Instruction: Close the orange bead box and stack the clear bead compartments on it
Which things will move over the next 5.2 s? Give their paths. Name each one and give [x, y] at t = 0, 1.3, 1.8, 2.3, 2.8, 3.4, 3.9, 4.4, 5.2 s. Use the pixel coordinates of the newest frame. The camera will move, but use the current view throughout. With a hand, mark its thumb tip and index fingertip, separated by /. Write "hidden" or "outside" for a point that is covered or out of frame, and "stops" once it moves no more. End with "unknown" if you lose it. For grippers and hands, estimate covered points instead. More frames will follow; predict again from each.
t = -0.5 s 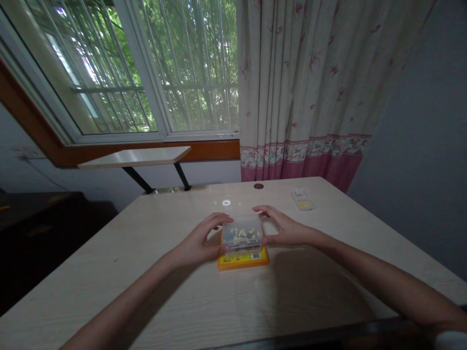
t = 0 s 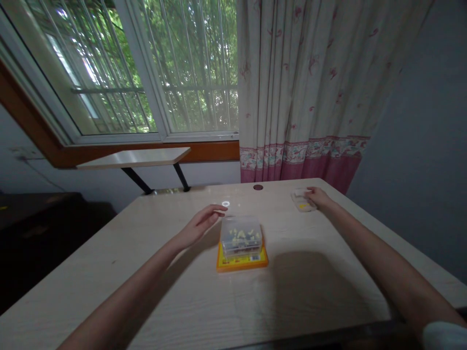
orange bead box: [242, 259] [242, 259] [242, 259] [242, 259] [242, 259] [242, 259] [242, 259] [248, 255] [298, 219]
large clear bead box: [242, 237] [242, 237] [242, 237] [242, 237] [242, 237] [242, 237] [242, 237] [248, 237] [300, 207]
small clear bead box: [303, 201] [254, 207] [255, 207] [254, 208] [246, 191] [239, 225] [240, 225] [248, 221] [300, 196]
left hand: [219, 216]/[227, 211] [251, 215]/[251, 203] [251, 210]/[252, 207] [249, 214]/[250, 205] [238, 198]/[239, 189] [228, 237]/[233, 219] [209, 276]/[216, 247] [223, 266]/[231, 262] [281, 226]/[286, 224]
right hand: [302, 193]/[302, 190] [261, 205]/[260, 203] [261, 212]/[260, 205] [261, 214]/[259, 205] [252, 196]/[254, 188] [249, 239]/[247, 217] [270, 268]/[265, 233] [272, 263]/[265, 232] [316, 223]/[310, 212]

